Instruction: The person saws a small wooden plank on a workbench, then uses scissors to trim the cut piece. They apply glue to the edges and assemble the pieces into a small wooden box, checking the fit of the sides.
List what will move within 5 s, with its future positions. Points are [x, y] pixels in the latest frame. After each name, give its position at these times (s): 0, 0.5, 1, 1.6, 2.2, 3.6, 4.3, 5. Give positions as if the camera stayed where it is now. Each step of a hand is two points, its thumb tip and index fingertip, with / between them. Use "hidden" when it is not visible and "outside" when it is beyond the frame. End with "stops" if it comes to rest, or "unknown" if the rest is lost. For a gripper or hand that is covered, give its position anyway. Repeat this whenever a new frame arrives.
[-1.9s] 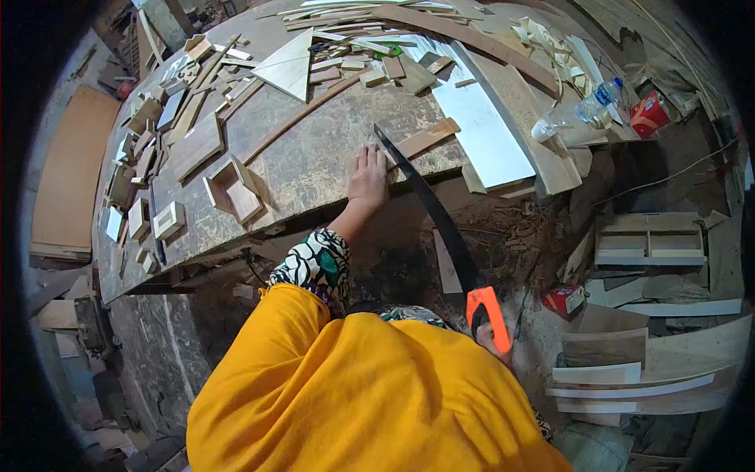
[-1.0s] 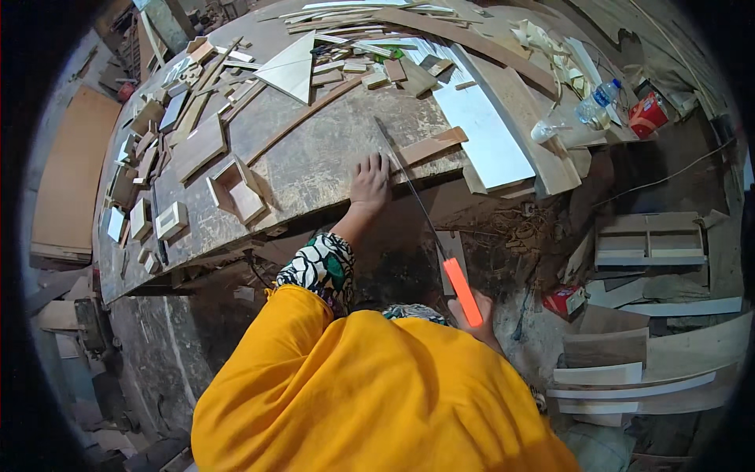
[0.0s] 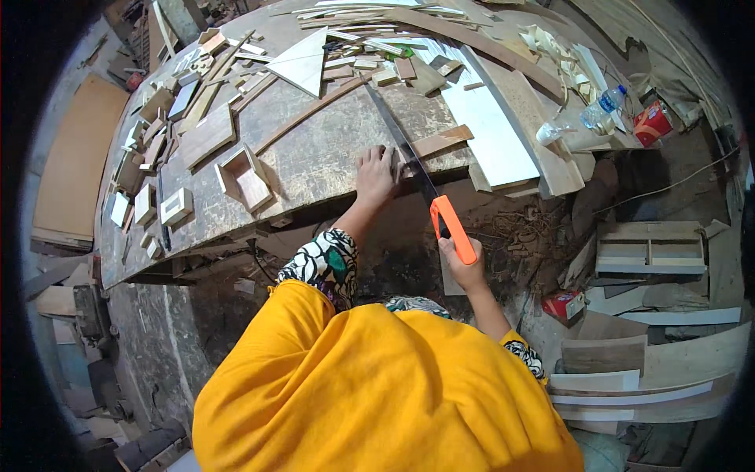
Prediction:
hand saw with orange handle: [422, 173] [430, 194] [432, 195] [422, 178] [414, 159] [430, 212] [493, 183] [519, 167]
small reddish wooden plank: [421, 149] [420, 151] [421, 149] [420, 150] [424, 152] [416, 149] [408, 146] [394, 110]
left hand: [400, 163]/[391, 148] [400, 166]/[391, 150] [401, 167]/[392, 152] [401, 169]/[391, 151] [403, 170]/[395, 154] [400, 167]/[392, 153] [397, 160]/[386, 144] [403, 113]/[386, 122]
right hand: [442, 241]/[448, 253] [460, 272]/[466, 283] [463, 276]/[466, 278] [449, 242]/[453, 251] [432, 218]/[442, 230] [463, 282]/[467, 288] [518, 276]/[518, 285] [541, 257]/[544, 270]

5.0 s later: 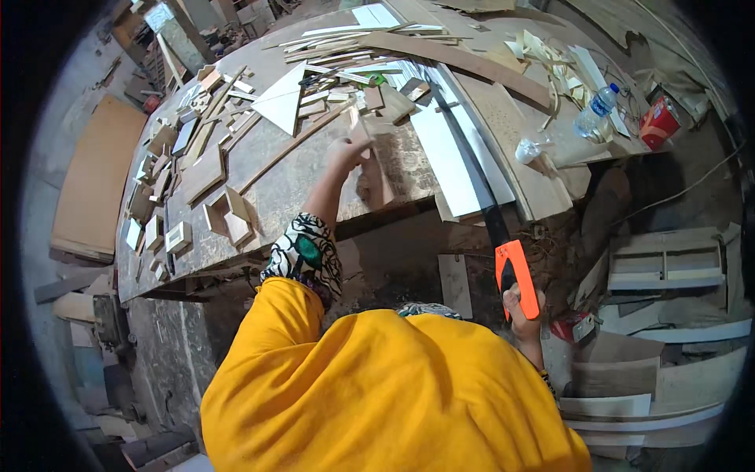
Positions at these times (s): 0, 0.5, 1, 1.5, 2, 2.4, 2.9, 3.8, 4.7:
hand saw with orange handle: [483, 192] [431, 213] [423, 220] [396, 239] [393, 249] [387, 247] [373, 261] [369, 271] [371, 270]
small reddish wooden plank: [363, 142] [362, 162] [356, 165] [352, 187] [351, 189] [354, 187] [347, 198] stops
left hand: [371, 144]/[359, 153] [359, 171]/[361, 176] [375, 172]/[373, 156] [367, 187]/[360, 173] [366, 189]/[360, 173] [368, 188]/[363, 171] [357, 203]/[354, 179] [350, 204]/[349, 184] [347, 208]/[348, 178]
right hand: [506, 290]/[513, 304] [463, 296]/[473, 301] [436, 305]/[445, 311] [410, 325]/[419, 332] [401, 334]/[408, 343] [392, 333]/[401, 342] [377, 358]/[390, 349] [378, 352]/[385, 357] [377, 353]/[386, 355]

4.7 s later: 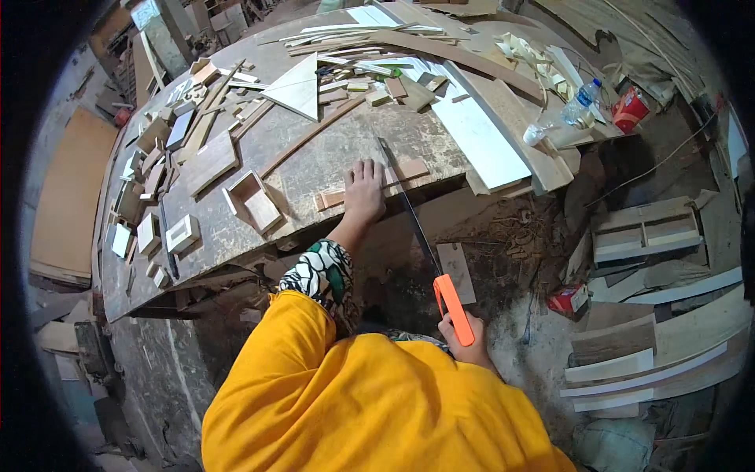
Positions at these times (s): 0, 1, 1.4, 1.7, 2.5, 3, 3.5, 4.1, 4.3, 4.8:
hand saw with orange handle: [423, 242] [422, 238] [424, 236] [425, 244] [420, 224] [424, 228] [426, 231] [422, 212] [414, 190] [414, 186]
right hand: [440, 323]/[447, 324] [446, 323]/[454, 324] [451, 322]/[458, 324] [445, 321]/[457, 328] [437, 295]/[448, 307] [440, 300]/[449, 311] [445, 303]/[451, 313] [442, 279]/[447, 287] [430, 251]/[435, 261] [428, 246]/[436, 258]

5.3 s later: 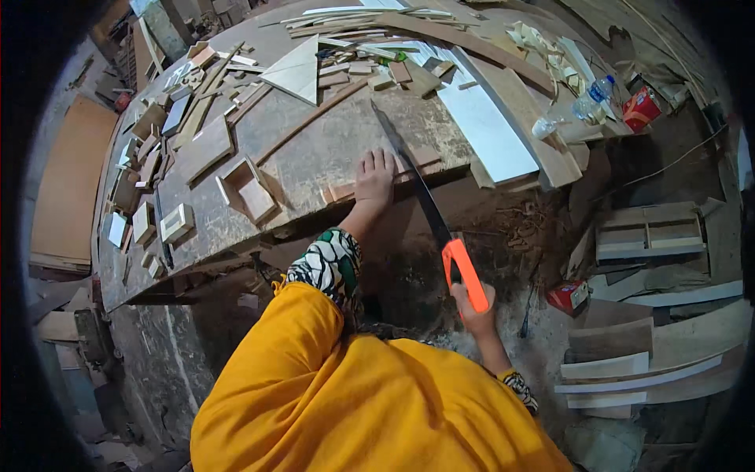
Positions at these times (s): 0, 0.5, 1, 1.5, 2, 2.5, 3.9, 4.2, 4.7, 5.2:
hand saw with orange handle: [429, 209] [424, 205] [440, 231] [429, 210] [428, 208] [426, 202] [420, 192] [432, 197] [426, 202] [438, 233]
right hand: [450, 286]/[456, 295] [439, 284]/[449, 292] [461, 308]/[467, 314] [449, 281]/[454, 287] [450, 283]/[453, 291] [451, 277]/[456, 283] [443, 272]/[452, 281] [453, 273]/[459, 285] [443, 276]/[444, 286] [459, 315]/[464, 324]

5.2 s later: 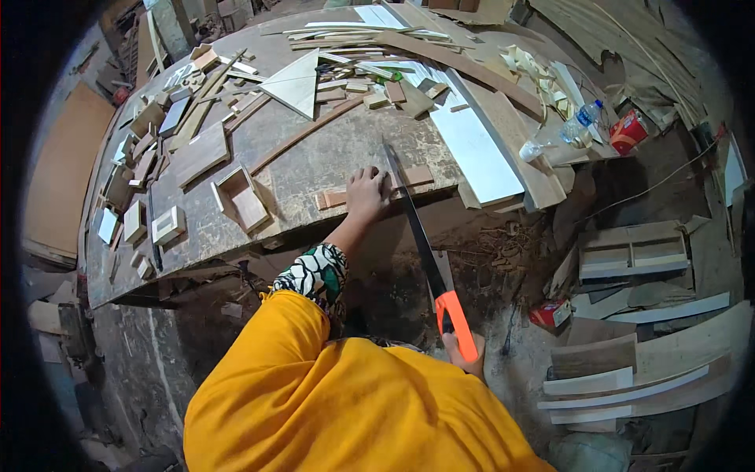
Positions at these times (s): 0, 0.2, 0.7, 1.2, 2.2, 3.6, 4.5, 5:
hand saw with orange handle: [425, 250] [413, 205] [420, 229] [418, 230] [418, 241] [434, 265] [436, 271] [438, 271]
right hand: [443, 330]/[448, 339] [427, 279]/[434, 291] [439, 306]/[445, 316] [430, 303]/[436, 313] [433, 317]/[439, 326] [449, 349]/[454, 358] [455, 350]/[460, 357] [458, 353]/[465, 361]

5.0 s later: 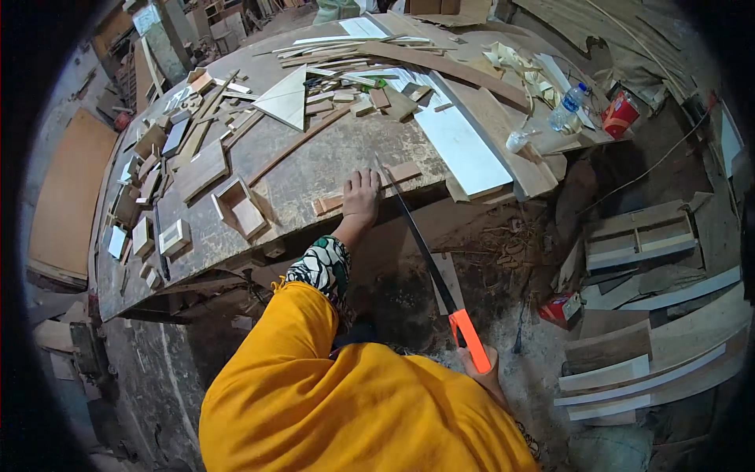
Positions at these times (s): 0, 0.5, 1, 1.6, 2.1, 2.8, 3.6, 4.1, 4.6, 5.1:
hand saw with orange handle: [431, 265] [431, 261] [424, 257] [423, 252] [414, 245] [413, 228] [412, 228] [405, 218] [417, 246] [410, 226]
right hand: [456, 346]/[464, 353] [460, 342]/[466, 349] [451, 333]/[459, 343] [446, 327]/[454, 337] [424, 319]/[435, 329] [438, 306]/[445, 314] [435, 302]/[445, 312] [418, 291]/[425, 300] [429, 320]/[438, 330] [425, 303]/[430, 297]

